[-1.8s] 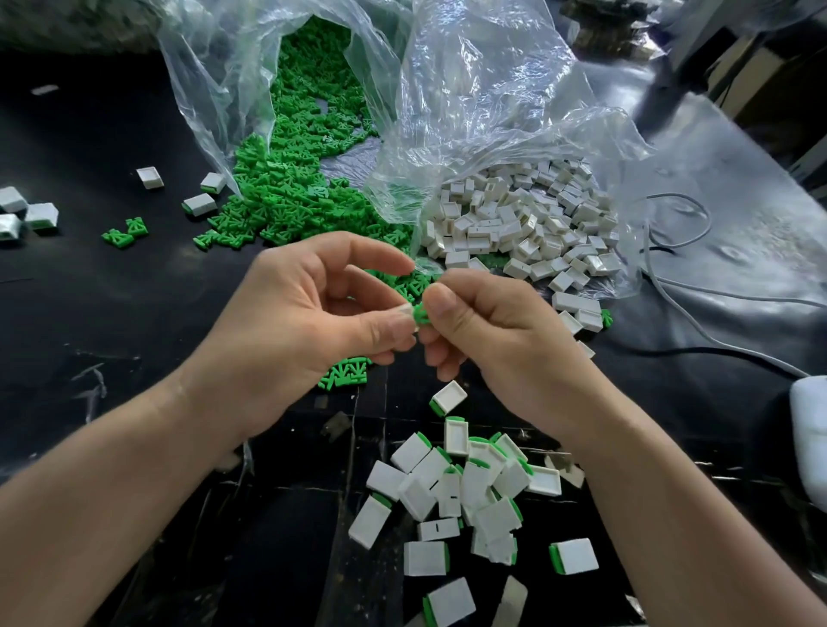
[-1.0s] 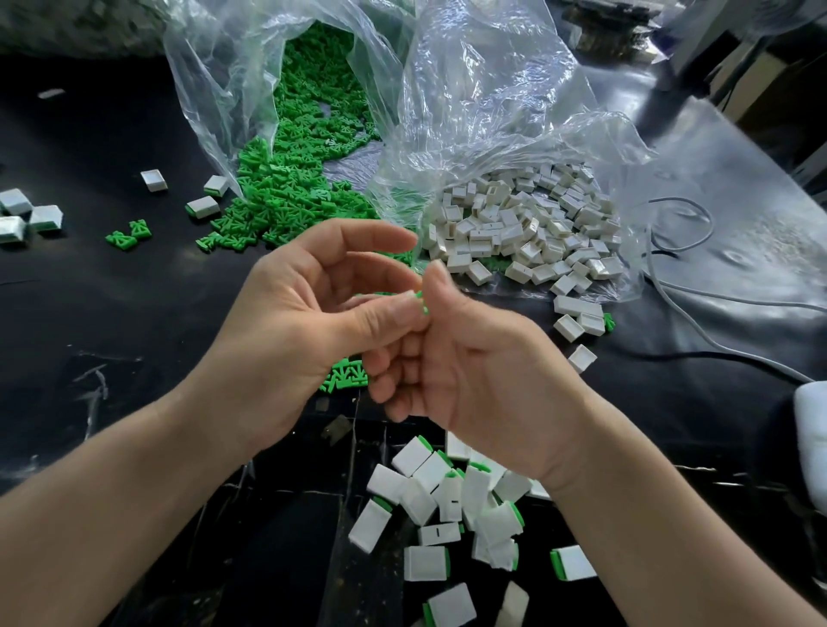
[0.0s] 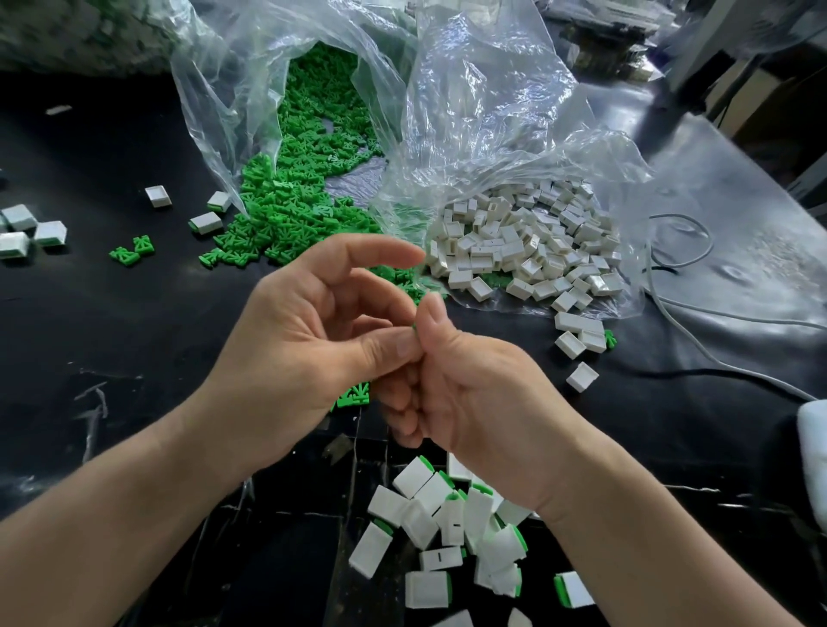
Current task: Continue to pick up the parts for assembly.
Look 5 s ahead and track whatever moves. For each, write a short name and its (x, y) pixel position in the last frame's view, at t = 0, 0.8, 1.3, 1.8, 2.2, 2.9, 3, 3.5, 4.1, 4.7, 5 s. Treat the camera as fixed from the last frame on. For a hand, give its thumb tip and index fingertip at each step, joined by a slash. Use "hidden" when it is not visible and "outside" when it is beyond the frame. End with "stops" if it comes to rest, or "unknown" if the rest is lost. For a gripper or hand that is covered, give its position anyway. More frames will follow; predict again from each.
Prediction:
white plastic shell: hidden (405, 349) hidden hidden hidden (417, 565) stops
green plastic insert: (416, 326) (414, 334) hidden hidden hidden (433, 586) stops
white plastic shell: (519, 288) (519, 288) (519, 288) (519, 288) (519, 290) (415, 344) (404, 341) (391, 338) (390, 334) (393, 329) (391, 327)
left hand: (444, 358)/(435, 265) (400, 335)/(417, 269) (399, 353)/(407, 281) (401, 353)/(406, 284) (472, 460)/(495, 400) (419, 334)/(406, 312) (404, 336)/(400, 314) (405, 346)/(399, 330) (408, 348)/(410, 308) (416, 341)/(415, 300) (411, 334)/(407, 299)
right hand: (423, 302)/(359, 368) (408, 293)/(371, 377) (398, 311)/(341, 323) (395, 307)/(340, 321) (500, 284)/(507, 272) (390, 355)/(393, 331) (390, 352)/(394, 321) (417, 336)/(425, 326) (412, 326)/(415, 319) (404, 326)/(406, 323) (407, 316)/(407, 341)

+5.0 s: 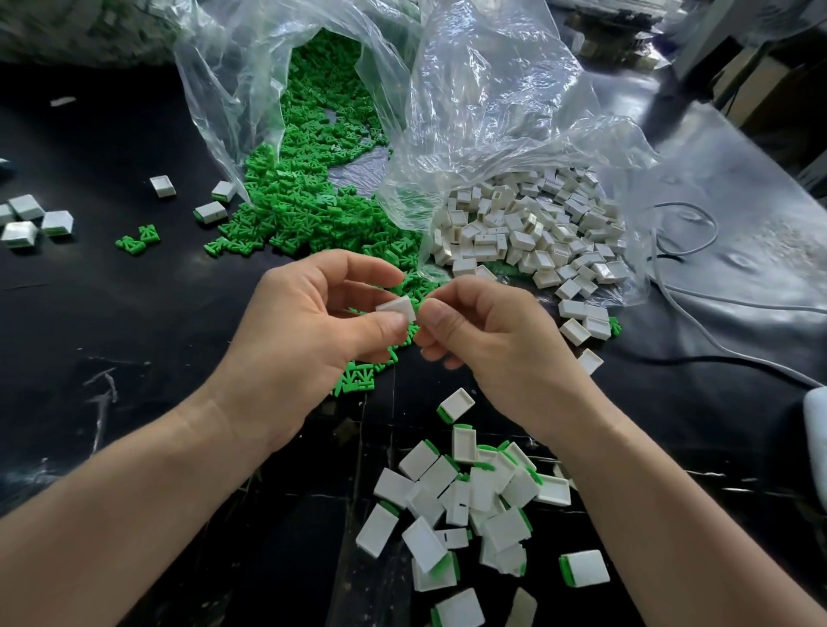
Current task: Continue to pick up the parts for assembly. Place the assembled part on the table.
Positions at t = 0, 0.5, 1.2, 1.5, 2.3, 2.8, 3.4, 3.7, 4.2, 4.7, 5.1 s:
white plastic shell: (397, 309) (408, 336) (414, 305) (414, 303) hidden hidden (421, 326) (409, 337) stops
green plastic insert: (417, 319) (416, 336) (435, 303) (428, 302) (426, 310) (425, 311) (425, 312) (411, 321) stops
left hand: (416, 318)/(412, 283) (422, 343)/(423, 294) (426, 319)/(439, 276) (429, 324)/(447, 274) (432, 325)/(448, 263) (432, 328)/(444, 271) (420, 322)/(443, 277) (406, 327)/(433, 285) (412, 336)/(437, 285) (403, 344)/(418, 283) (402, 323)/(413, 268)
right hand: (412, 301)/(412, 326) (414, 328)/(420, 349) (444, 250)/(373, 353) (436, 255)/(351, 341) (431, 269)/(359, 351) (431, 283)/(373, 355) (430, 276)/(384, 356) (416, 293)/(377, 365) (409, 296)/(376, 356) (396, 298)/(362, 326) (420, 279)/(396, 372)

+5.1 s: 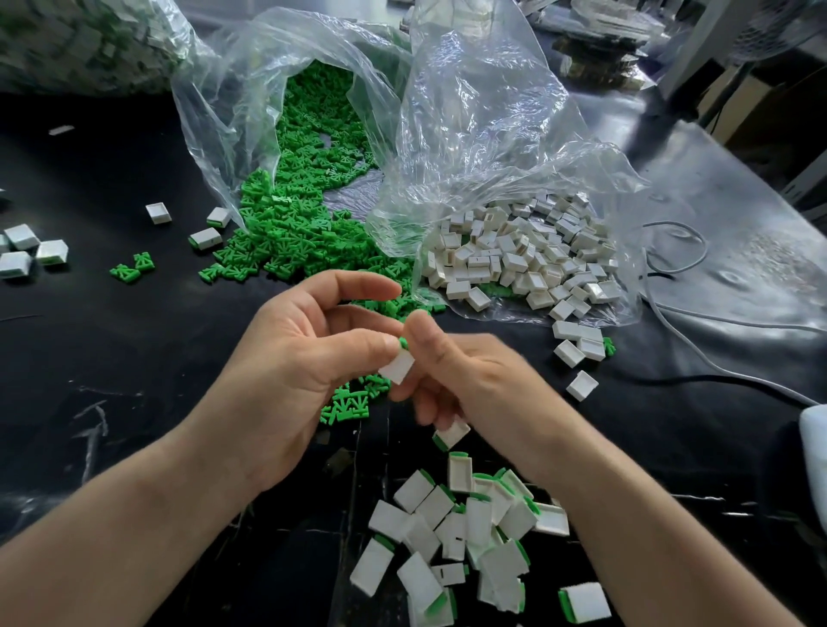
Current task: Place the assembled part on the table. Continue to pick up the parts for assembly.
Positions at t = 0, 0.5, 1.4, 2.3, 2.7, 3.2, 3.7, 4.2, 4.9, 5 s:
white plastic shell: (397, 366) (453, 541) stops
green plastic insert: (404, 344) (452, 515) stops
white plastic shell: (569, 353) (570, 343) (374, 328) (394, 345) (394, 345) (397, 341) (397, 343) (396, 367) (405, 337) (403, 337)
green plastic insert: hidden hidden (417, 361) (418, 338) (416, 340) (418, 334) (414, 338) (420, 335) (431, 330) (428, 332)
left hand: (395, 353)/(405, 297) (455, 381)/(444, 361) (381, 337)/(390, 316) (405, 359)/(409, 336) (404, 357)/(406, 337) (409, 357)/(408, 333) (413, 354)/(410, 336) (422, 385)/(428, 318) (420, 352)/(425, 301) (420, 356)/(427, 303)
right hand: (410, 313)/(389, 402) (550, 352)/(558, 333) (405, 358)/(391, 329) (418, 318)/(405, 337) (416, 321)/(401, 331) (418, 324)/(402, 331) (412, 328)/(417, 363) (408, 363)/(428, 383) (439, 287)/(370, 375) (436, 291)/(379, 380)

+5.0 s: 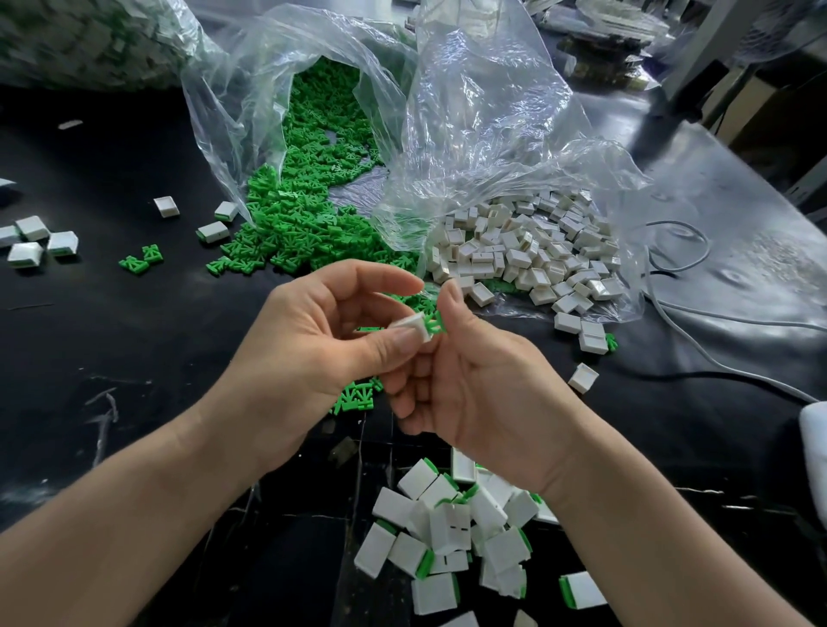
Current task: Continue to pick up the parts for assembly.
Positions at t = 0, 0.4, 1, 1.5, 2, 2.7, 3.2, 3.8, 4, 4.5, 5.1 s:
white plastic shell: (410, 327) (412, 335) (406, 357) (406, 359) (405, 360) (433, 539) stops
green plastic insert: (433, 323) (423, 334) (406, 342) (408, 343) (411, 343) (441, 565) stops
white plastic shell: (583, 378) (583, 378) (583, 378) (583, 378) (583, 378) (562, 351) (389, 323) (395, 326) (401, 333) stops
green plastic insert: hidden hidden hidden hidden hidden hidden hidden (415, 357) (454, 317) (436, 317) (424, 332)
left hand: (427, 345)/(433, 294) (432, 358)/(435, 299) (403, 351)/(429, 308) (405, 362)/(432, 311) (401, 352)/(424, 309) (420, 352)/(430, 345) (396, 325)/(398, 320) (402, 328)/(403, 318) (409, 334)/(409, 326) (418, 347)/(415, 332) (415, 344)/(413, 328)
right hand: (442, 282)/(385, 369) (432, 294)/(387, 373) (401, 316)/(383, 377) (391, 323)/(395, 381) (419, 312)/(399, 383) (531, 357)/(540, 334) (392, 354)/(406, 328) (411, 358)/(401, 339) (432, 323)/(431, 312) (435, 323)/(436, 303) (412, 344)/(399, 324)

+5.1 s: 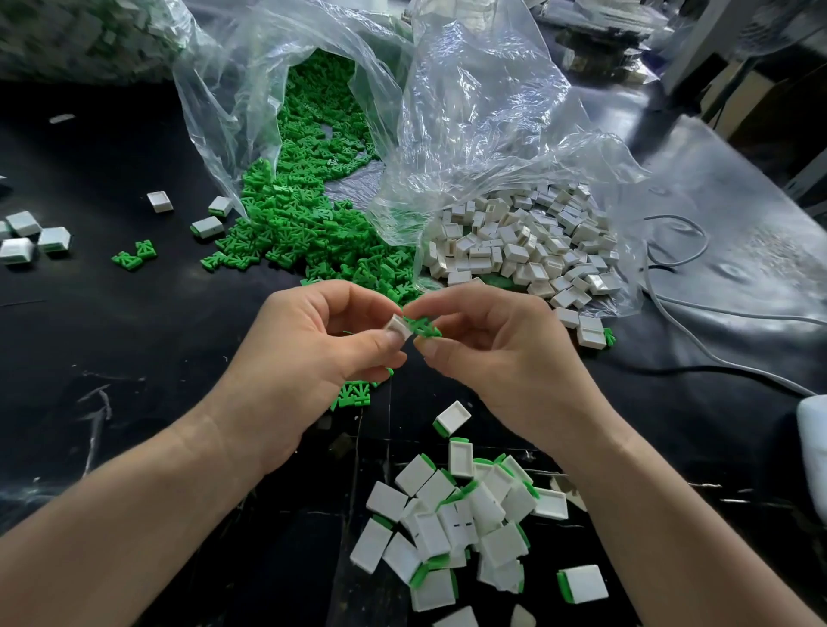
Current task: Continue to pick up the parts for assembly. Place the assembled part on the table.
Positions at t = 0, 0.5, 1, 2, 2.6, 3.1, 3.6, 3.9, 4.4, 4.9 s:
white plastic shell: (397, 330) (406, 335) (401, 333) (405, 332) (413, 325) (403, 354) (403, 353) (404, 353) (454, 532) (454, 532)
green plastic insert: (421, 327) (422, 320) (415, 325) hidden (428, 323) (421, 328) (415, 334) (411, 337) (442, 510) (442, 510)
white plastic shell: (567, 317) (567, 317) (567, 317) (567, 317) (567, 317) (567, 317) (567, 317) (567, 317) (563, 313) (505, 294)
left hand: (411, 339)/(410, 323) (422, 354)/(416, 332) (424, 347)/(418, 330) (427, 354)/(427, 292) (438, 351)/(439, 293) (401, 347)/(427, 302) (395, 363)/(445, 303) (401, 347)/(433, 298) (460, 361)/(452, 342) (398, 320)/(404, 300)
right hand: (409, 339)/(395, 319) (417, 320)/(423, 314) (404, 330)/(412, 333) (407, 313)/(421, 366) (434, 283)/(393, 366) (407, 312)/(381, 370) (389, 314)/(361, 353) (425, 296)/(388, 383) (556, 300)/(553, 286) (496, 291)/(507, 278)

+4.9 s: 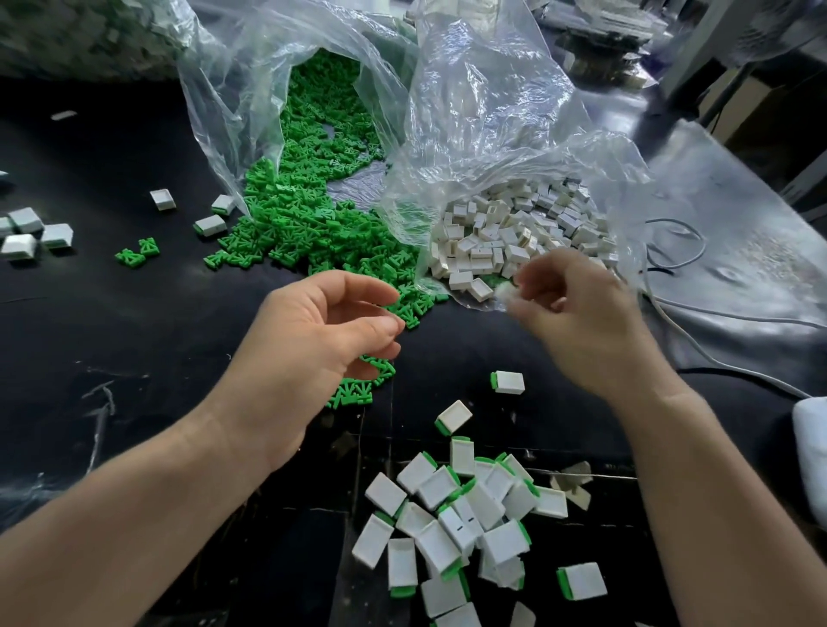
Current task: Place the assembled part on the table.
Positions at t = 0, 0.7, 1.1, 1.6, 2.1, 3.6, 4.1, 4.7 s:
white plastic shell: (507, 295) (371, 312) (386, 320) (401, 325) (403, 331) (411, 326) (419, 324) (408, 347)
green plastic insert: hidden hidden (441, 318) (434, 313) (426, 322) (425, 322) (439, 322) (411, 331)
left hand: (400, 320)/(407, 299) (388, 315)/(387, 283) (404, 328)/(402, 307) (413, 340)/(408, 315) (422, 344)/(418, 325) (426, 342)/(420, 274) (433, 341)/(434, 275) (405, 336)/(420, 285)
right hand: (497, 291)/(508, 279) (377, 379)/(353, 350) (438, 327)/(416, 310) (419, 325)/(424, 291) (417, 331)/(416, 311) (426, 313)/(420, 360) (441, 277)/(390, 363) (419, 302)/(375, 373)

